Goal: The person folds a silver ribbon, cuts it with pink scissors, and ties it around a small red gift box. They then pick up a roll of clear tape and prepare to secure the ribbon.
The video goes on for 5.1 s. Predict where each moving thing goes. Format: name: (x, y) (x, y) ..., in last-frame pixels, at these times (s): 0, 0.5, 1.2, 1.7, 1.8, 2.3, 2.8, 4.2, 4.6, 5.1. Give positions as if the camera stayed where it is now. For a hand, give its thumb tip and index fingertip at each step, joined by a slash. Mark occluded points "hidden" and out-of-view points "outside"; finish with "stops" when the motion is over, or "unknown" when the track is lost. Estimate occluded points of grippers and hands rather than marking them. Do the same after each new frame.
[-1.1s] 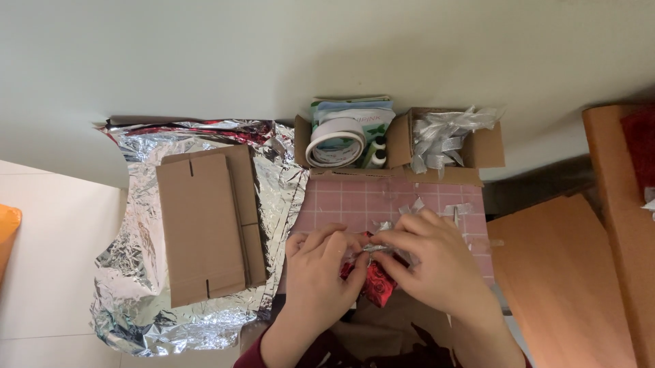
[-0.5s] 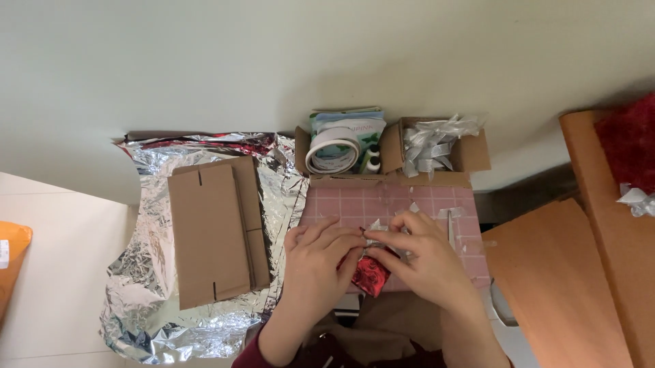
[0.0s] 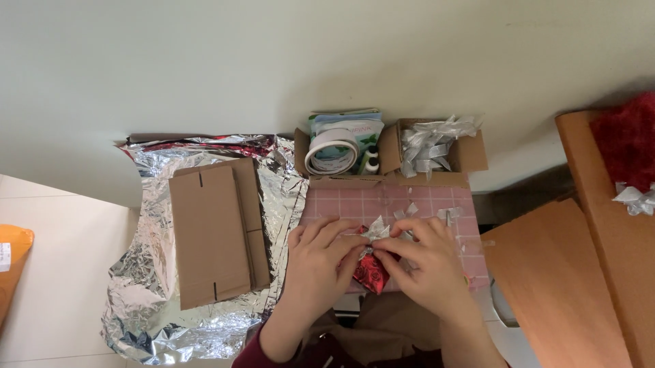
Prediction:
roll of clear tape: hidden hidden (439, 253) (436, 248) (441, 245) (433, 236) (428, 238) outside outside outside
left hand: (358, 244)/(366, 242) (349, 260)/(354, 251) (444, 293)/(451, 272) (434, 271)/(435, 264) (437, 267)/(437, 261) (424, 259)/(425, 253) (427, 262)/(428, 258) outside outside outside
right hand: (377, 251)/(374, 245) (381, 253)/(376, 246) (494, 304)/(496, 298) (472, 304)/(474, 293) (465, 303)/(468, 291) (455, 301)/(458, 288) (455, 303)/(457, 290) outside outside outside

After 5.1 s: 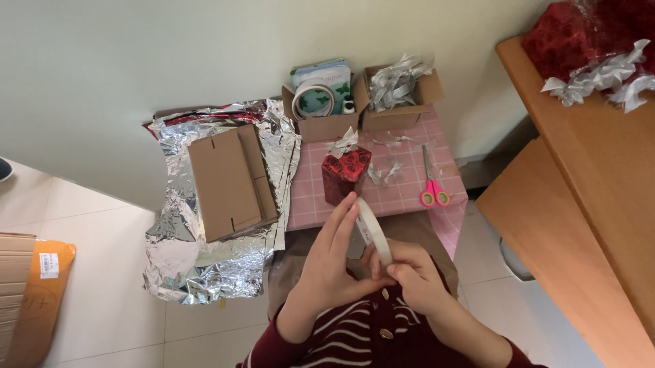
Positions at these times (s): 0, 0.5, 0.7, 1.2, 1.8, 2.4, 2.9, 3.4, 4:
roll of clear tape: (372, 232) (373, 236) (373, 237) (373, 232) (374, 238) (375, 234) (375, 239) (367, 235) (379, 244)
left hand: (395, 279)/(359, 206) (374, 251)/(371, 229) (394, 276)/(354, 208) (386, 266)/(383, 229) (378, 251)/(372, 226) (376, 254)/(344, 203) (372, 257)/(352, 214) (379, 258)/(354, 212) (372, 250)/(370, 228)
right hand: (390, 271)/(379, 278) (392, 266)/(377, 265) (398, 269)/(380, 267) (386, 258)/(381, 266) (390, 262)/(377, 268) (396, 272)/(384, 270) (395, 269)/(381, 274) (379, 271)/(371, 272) (402, 275)/(402, 247)

